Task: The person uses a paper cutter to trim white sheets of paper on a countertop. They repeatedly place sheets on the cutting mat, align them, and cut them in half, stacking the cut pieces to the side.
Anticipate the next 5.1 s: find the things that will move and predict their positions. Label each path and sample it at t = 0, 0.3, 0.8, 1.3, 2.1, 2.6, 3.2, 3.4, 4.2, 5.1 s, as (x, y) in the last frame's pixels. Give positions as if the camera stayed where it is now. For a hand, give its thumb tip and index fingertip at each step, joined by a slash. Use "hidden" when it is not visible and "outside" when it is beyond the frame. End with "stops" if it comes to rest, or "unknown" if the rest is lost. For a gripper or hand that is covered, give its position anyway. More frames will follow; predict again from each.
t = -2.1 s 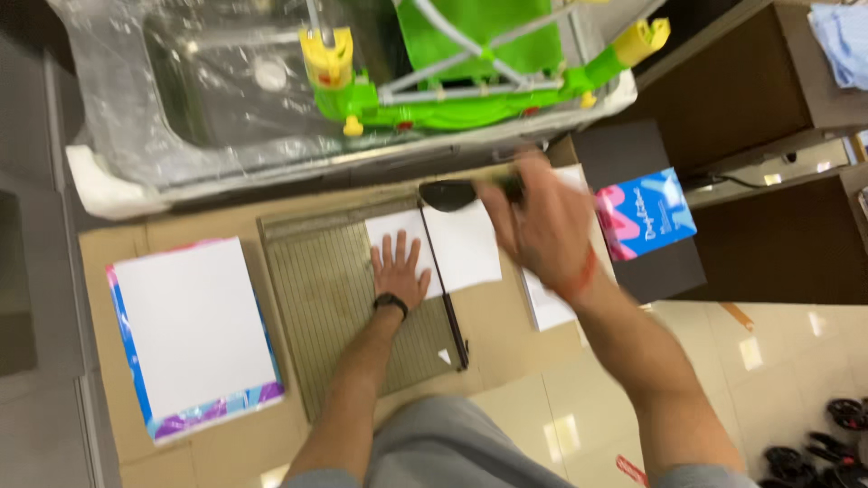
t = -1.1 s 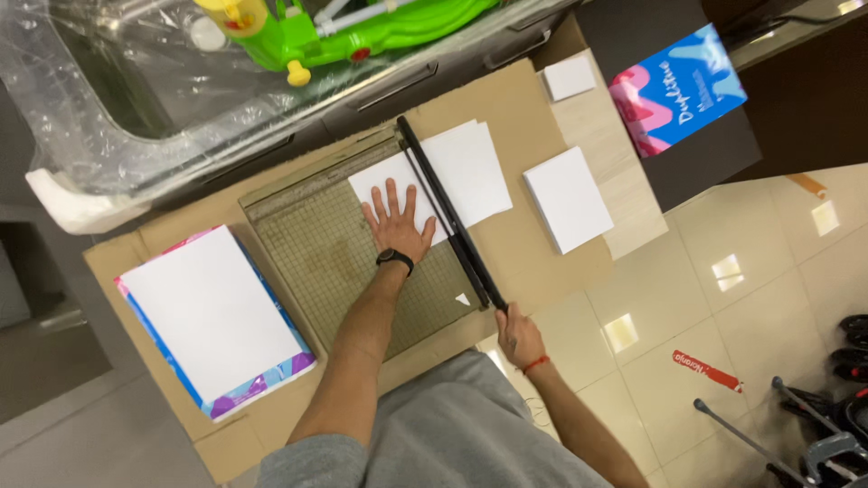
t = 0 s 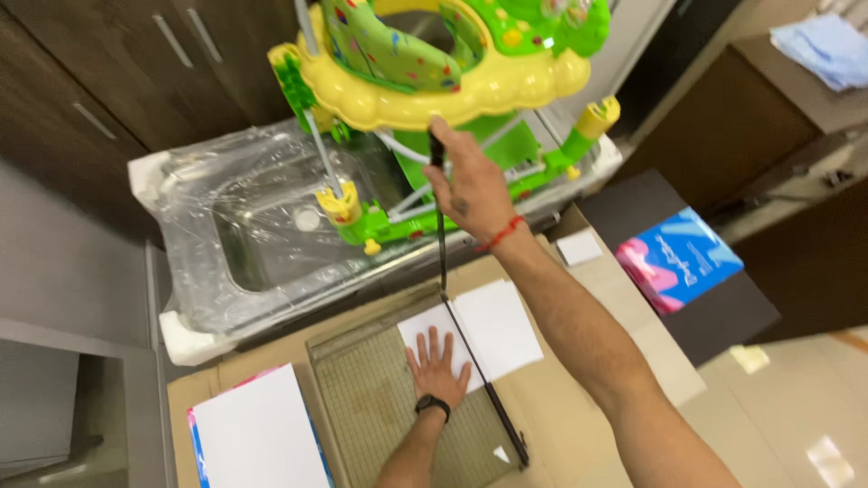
black paper cutter blade arm: (441, 210) (417, 195) (408, 246) stops
white paper sheets: (437, 352) (435, 350) (436, 353) (446, 360) (480, 331) stops
left hand: (471, 357)/(449, 325) (468, 358)/(446, 327) (469, 366)/(449, 337) (471, 365)/(455, 338) (478, 443)/(464, 427) outside/(420, 483) outside outside outside outside
right hand: (427, 163)/(437, 123) (388, 160)/(380, 78) (422, 239)/(433, 202) (482, 380)/(483, 379) (519, 383)/(517, 382) (415, 451)/(425, 453) outside outside outside outside

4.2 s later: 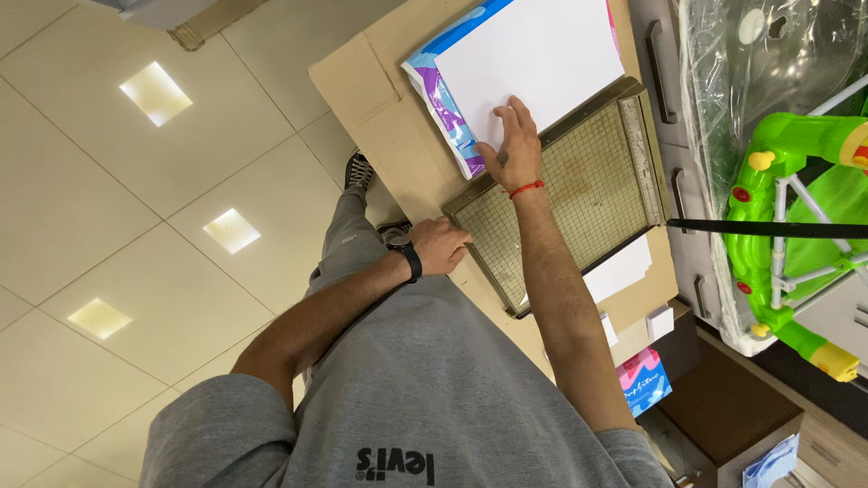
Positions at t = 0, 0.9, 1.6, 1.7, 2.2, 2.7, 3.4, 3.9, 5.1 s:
white paper sheets: (532, 70) (531, 68) (531, 65) (532, 65) (534, 63) (530, 63) (589, 57) (570, 233) (553, 230)
left hand: (463, 245)/(471, 238) (463, 246)/(469, 241) (465, 245)/(465, 242) (464, 244)/(461, 244) (463, 244)/(459, 246) (463, 244)/(465, 241) (476, 197)/(482, 184) (548, 186)/(554, 174) (546, 198)/(546, 189)
right hand: (479, 146)/(494, 109) (466, 132)/(496, 93) (469, 139)/(496, 97) (474, 137)/(496, 97) (463, 123)/(495, 91) (462, 131)/(494, 90) (588, 164)/(587, 154) (581, 281)/(591, 281) (545, 279)/(541, 277)

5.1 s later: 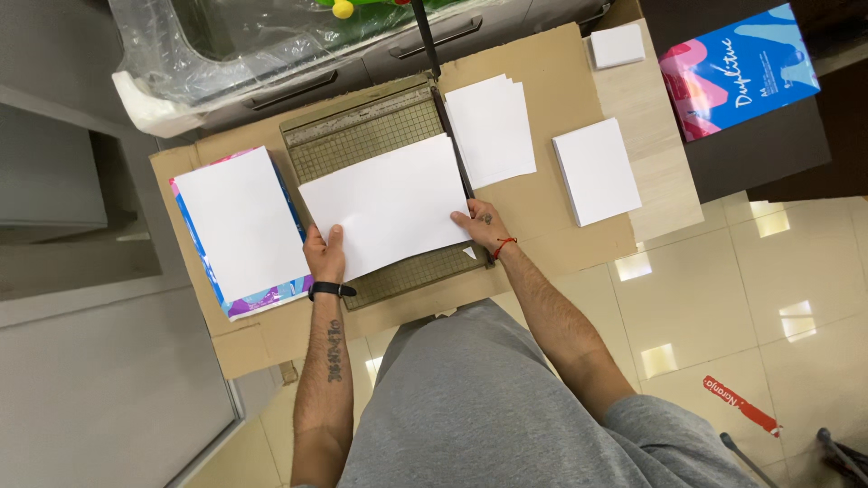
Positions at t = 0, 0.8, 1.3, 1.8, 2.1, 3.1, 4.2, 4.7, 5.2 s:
white paper sheets: (388, 206) (376, 202) (374, 193) (376, 188) (363, 200) (459, 139) (464, 140) (457, 143) (450, 141)
left hand: (337, 222)/(333, 218) (317, 227)/(313, 214) (321, 213)/(315, 199) (324, 204)/(320, 196) (319, 219)/(310, 212) (406, 158)/(395, 130) (416, 153)/(400, 127) (423, 159)/(419, 137) (434, 153)/(414, 121)
right hand: (454, 212)/(457, 212) (449, 180)/(444, 176) (443, 180)/(440, 176) (446, 184)/(447, 186) (434, 217)/(437, 215) (529, 162)/(535, 161) (491, 178)/(500, 188) (490, 185)/(490, 192) outside

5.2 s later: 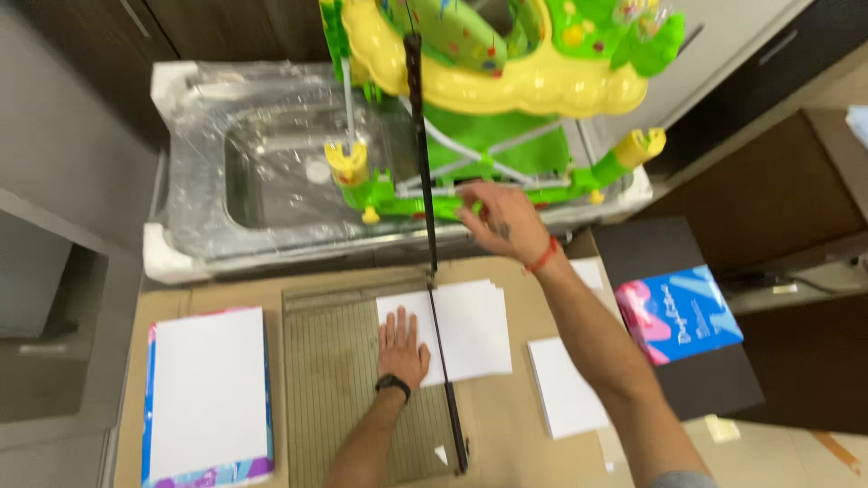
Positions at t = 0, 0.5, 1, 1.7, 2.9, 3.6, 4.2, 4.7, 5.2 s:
black paper cutter blade arm: (422, 152) (421, 169) (458, 383) (459, 372) (472, 253) (430, 158) (417, 224) stops
white paper sheets: (442, 335) (438, 331) (436, 336) (443, 334) (411, 330) (412, 337) (410, 335) (447, 332) (461, 323)
left hand: (426, 343)/(413, 311) (430, 338)/(417, 304) (430, 347)/(423, 317) (436, 351)/(429, 319) (434, 341)/(426, 309) (436, 340)/(423, 309) (430, 343)/(421, 314) (454, 348)/(439, 317) (405, 440)/(403, 422)
right hand: (457, 208)/(459, 199) (385, 103)/(411, 72) (483, 473)/(504, 475) (473, 484)/outside (461, 227)/(481, 220) (411, 82)/(424, 26) (445, 332)/(444, 329) (479, 357)/(479, 359) (498, 354)/(501, 348)

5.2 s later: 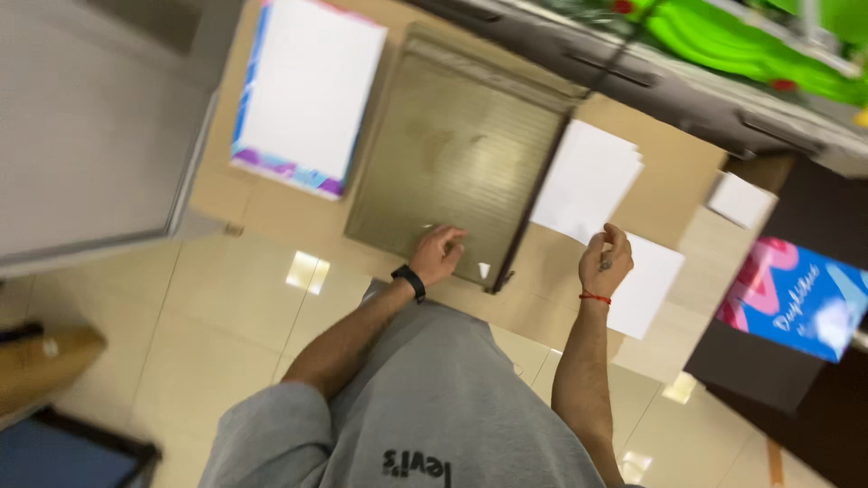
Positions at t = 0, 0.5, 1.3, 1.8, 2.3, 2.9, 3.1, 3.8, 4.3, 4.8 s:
white paper sheets: hidden hidden (315, 83) (312, 80) (309, 82) (301, 82) (306, 82) (297, 55) (408, 167) (454, 180)
left hand: (463, 247)/(469, 232) (371, 224)/(376, 216) (329, 222)/(333, 213) (327, 226)/(331, 219) (326, 226)/(331, 220) (328, 228)/(332, 223) (327, 229)/(332, 223) (316, 219)/(320, 211) (348, 143)/(330, 110) (397, 149)/(402, 139)
right hand: (595, 229)/(601, 226) (373, 190)/(390, 199) (328, 167)/(326, 135) (324, 150)/(315, 124) (317, 160)/(314, 122) (304, 157)/(304, 122) (313, 159)/(308, 120) (330, 116)/(324, 111) (468, 177)/(470, 176) (517, 213)/(520, 202)

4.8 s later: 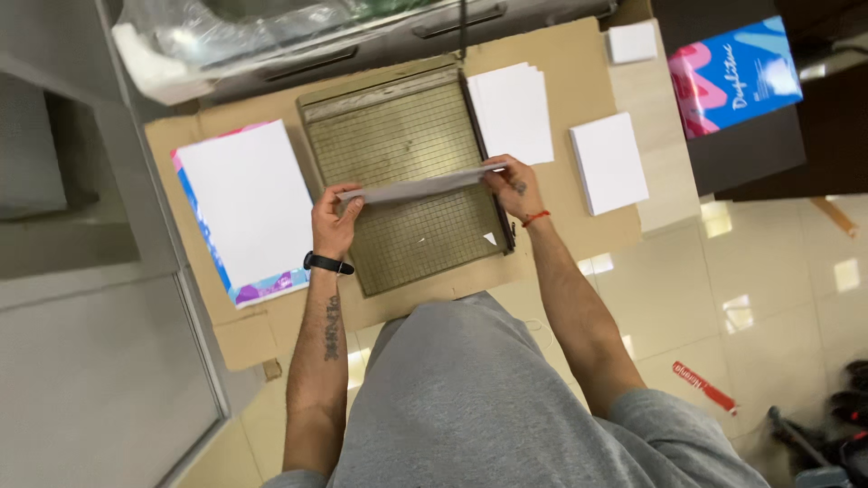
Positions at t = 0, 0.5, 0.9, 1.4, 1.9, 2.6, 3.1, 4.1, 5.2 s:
black paper cutter blade arm: (462, 24) (462, 24) (462, 24) (462, 24) (462, 24) (462, 24) (462, 24) (462, 24) outside
white paper sheets: (420, 186) (407, 178) (380, 187) (450, 168) (481, 125) (483, 127) (485, 127) (481, 128) (477, 115)
left hand: (361, 196)/(358, 186) (348, 190)/(345, 184) (322, 206)/(314, 199) (401, 174)/(388, 169) (433, 135)/(417, 112) (438, 128)/(424, 109) (440, 130)/(425, 108) (442, 138)/(441, 116) (466, 124)/(449, 85)
right hand: (485, 173)/(482, 163) (472, 177)/(473, 174) (471, 202)/(471, 201) (513, 190)/(514, 188) (542, 146)/(548, 148) (508, 164)/(518, 174) (510, 162)/(521, 174) (509, 163)/(513, 173) outside

